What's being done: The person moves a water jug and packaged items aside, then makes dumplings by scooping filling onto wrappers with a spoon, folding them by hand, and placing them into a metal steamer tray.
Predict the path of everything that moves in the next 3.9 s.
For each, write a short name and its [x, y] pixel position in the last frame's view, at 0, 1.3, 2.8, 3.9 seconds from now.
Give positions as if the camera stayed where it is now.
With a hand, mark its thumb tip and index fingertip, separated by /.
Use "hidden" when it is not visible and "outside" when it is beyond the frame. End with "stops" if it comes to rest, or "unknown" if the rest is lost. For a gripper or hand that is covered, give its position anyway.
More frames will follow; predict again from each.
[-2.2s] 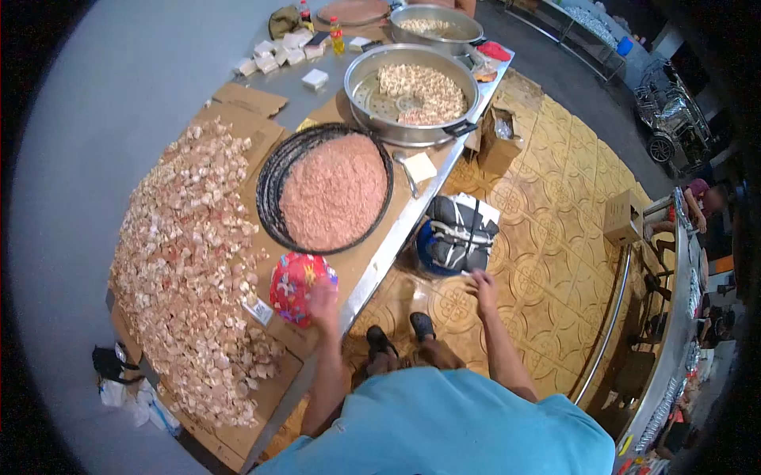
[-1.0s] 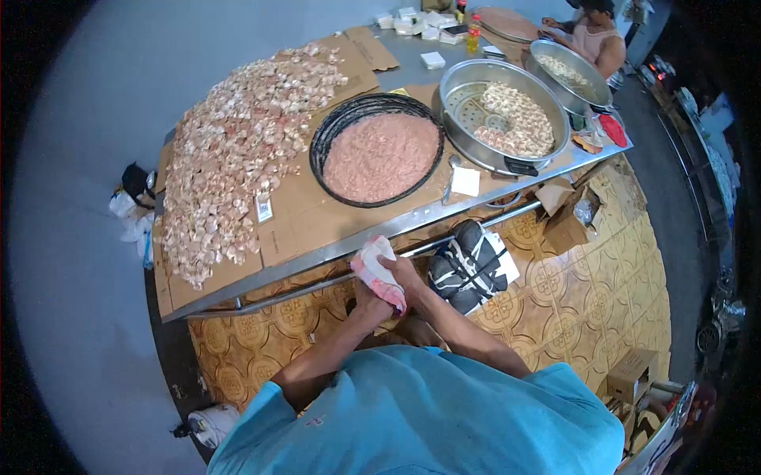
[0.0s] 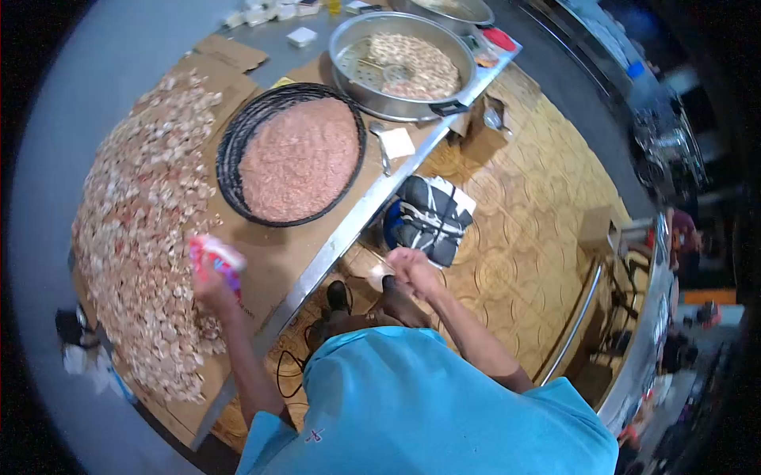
red floral cloth: [216, 264] [246, 271] stops
black and white strapped bundle: [432, 220] [411, 249] [425, 288] [564, 351]
blue jug-like tank: [392, 228] [392, 228] [453, 280] [508, 403]
left hand: [209, 252]/[211, 253] [411, 249]/[390, 243] [423, 304]/[422, 281] [566, 351]/[570, 331]
right hand: [395, 261]/[393, 266] [450, 242]/[442, 246] [498, 300]/[497, 304] [518, 431]/[520, 429]

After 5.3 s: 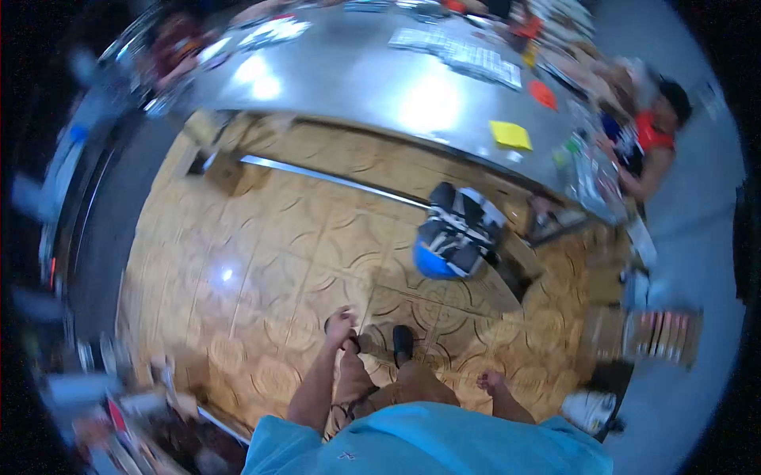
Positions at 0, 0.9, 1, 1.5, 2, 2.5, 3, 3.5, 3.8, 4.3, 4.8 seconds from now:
left hand: [355, 315]/[352, 304] outside outside outside outside outside outside outside outside outside outside
right hand: [484, 369]/[480, 373] [230, 452]/[238, 452] [231, 450]/[238, 448] [211, 440]/[212, 443] outside outside outside outside outside outside outside

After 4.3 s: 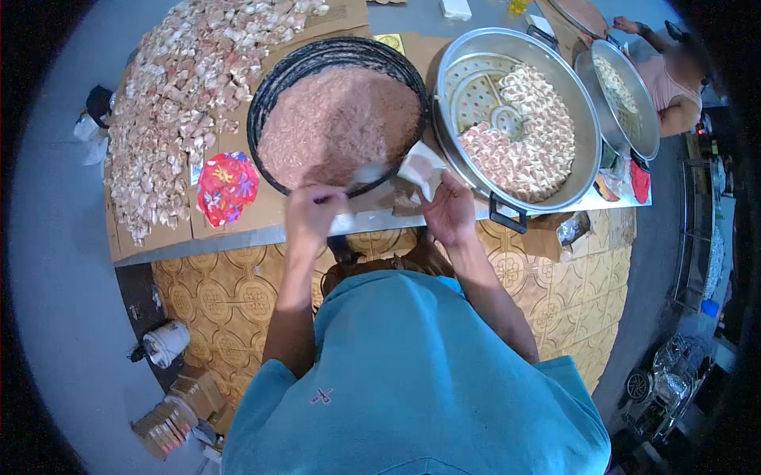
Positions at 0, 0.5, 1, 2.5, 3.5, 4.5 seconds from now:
metal spoon: [353, 182] [322, 199] [322, 199] [322, 199] [322, 199] [331, 167]
square dumpling wrapper: [422, 169] [394, 172] [415, 174] [507, 133] hidden hidden
left hand: [340, 199]/[338, 189] [379, 171]/[381, 167] [394, 177]/[399, 160] [496, 121]/[501, 125] [480, 161]/[471, 166] [323, 195]/[323, 177]
right hand: [446, 173]/[428, 158] [420, 181]/[406, 166] [422, 174]/[428, 150] [535, 182]/[538, 180] [601, 141]/[601, 139] [425, 200]/[430, 197]

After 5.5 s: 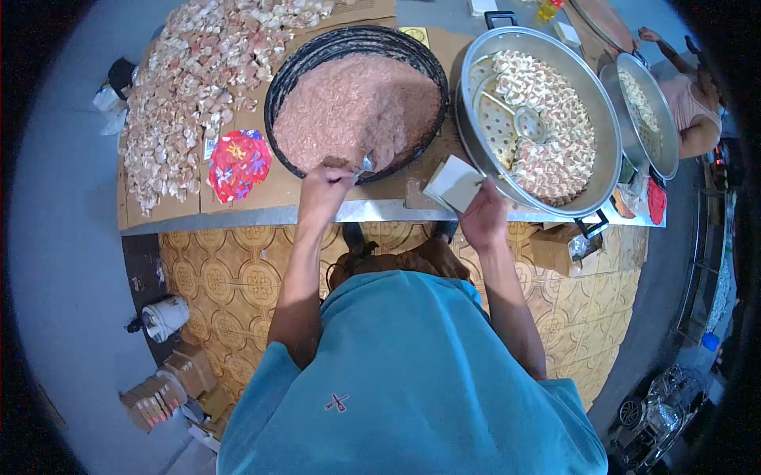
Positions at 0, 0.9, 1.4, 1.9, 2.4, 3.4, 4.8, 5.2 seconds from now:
metal spoon: [360, 170] [348, 181] [348, 181] [348, 181] [348, 181] [357, 165] [375, 171] [357, 156]
square dumpling wrapper: [457, 183] [426, 145] [428, 161] [439, 156] [493, 211] hidden hidden hidden
square dumpling wrapper: hidden hidden hidden hidden hidden [481, 166] [423, 170] [462, 153]
left hand: [349, 183]/[351, 179] [414, 156]/[413, 153] [424, 149]/[429, 138] [437, 145]/[444, 135] [519, 200]/[532, 184] [349, 192]/[342, 182] [357, 181]/[362, 173] [353, 168]/[352, 158]
right hand: [486, 177]/[469, 167] [444, 152]/[430, 134] [438, 155]/[437, 136] [456, 151]/[449, 142] [534, 205]/[543, 188] [525, 189]/[527, 179] [448, 164]/[426, 155] [483, 156]/[467, 138]

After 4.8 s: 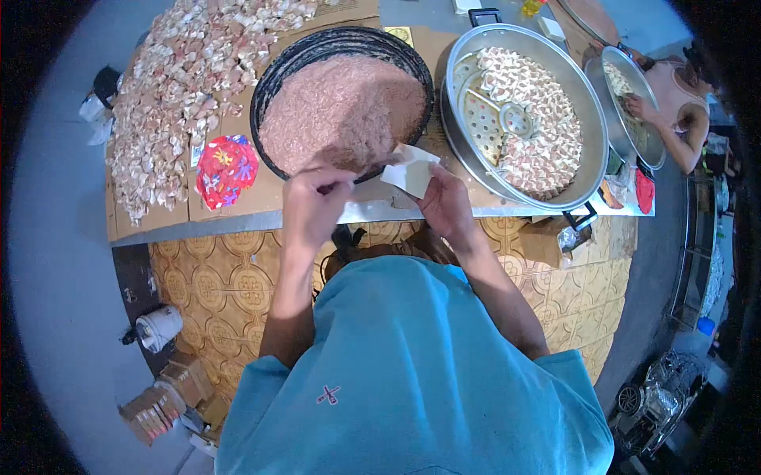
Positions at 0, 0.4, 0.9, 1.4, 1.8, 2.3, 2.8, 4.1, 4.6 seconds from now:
metal spoon: [363, 172] [344, 157] [347, 165] [347, 165] [347, 165] [347, 165] hidden [359, 166] [381, 168]
square dumpling wrapper: [410, 170] [449, 151] [416, 166] [437, 171] [479, 175] [496, 164] hidden hidden hidden
square dumpling wrapper: hidden hidden hidden hidden hidden hidden [476, 163] [432, 181] [427, 178]
left hand: [346, 184]/[350, 175] [340, 170]/[339, 161] [409, 164]/[407, 151] [422, 166]/[427, 156] [478, 183]/[484, 166] [496, 157]/[506, 157] [438, 119]/[445, 116] [350, 168]/[350, 166] [371, 180]/[376, 179]
right hand: [435, 163]/[413, 155] [470, 154]/[454, 137] [427, 168]/[423, 151] [440, 181]/[439, 151] [488, 189]/[493, 171] [548, 185]/[554, 180] [533, 182]/[540, 175] [445, 183]/[444, 183] [435, 181]/[434, 180]

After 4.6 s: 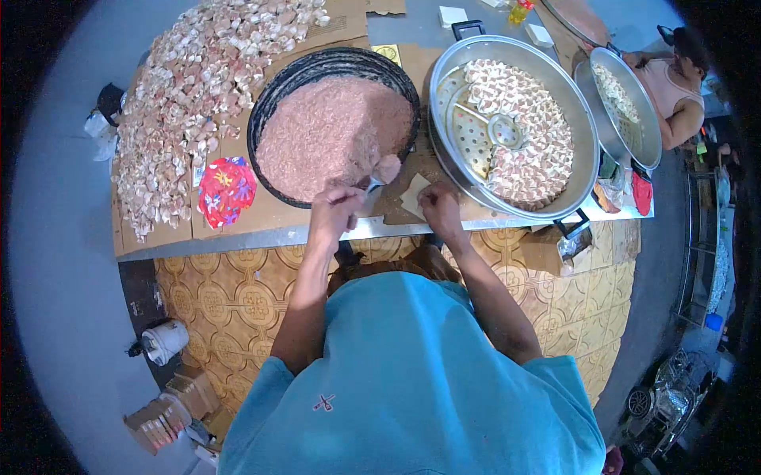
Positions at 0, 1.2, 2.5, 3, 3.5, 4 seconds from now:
metal spoon: [370, 186] [347, 180] [337, 189] [337, 189] [337, 189] hidden
square dumpling wrapper: [416, 195] [443, 176] [413, 183] [456, 186] [492, 169] [494, 169]
left hand: [359, 200]/[363, 198] [330, 198]/[332, 191] [400, 188]/[406, 172] [447, 200]/[452, 182] [476, 166]/[483, 167] [443, 132]/[449, 133]
right hand: [423, 197]/[423, 196] [459, 179]/[442, 160] [414, 192]/[414, 163] [460, 202]/[461, 185] [536, 196]/[542, 189] [538, 191]/[544, 182]

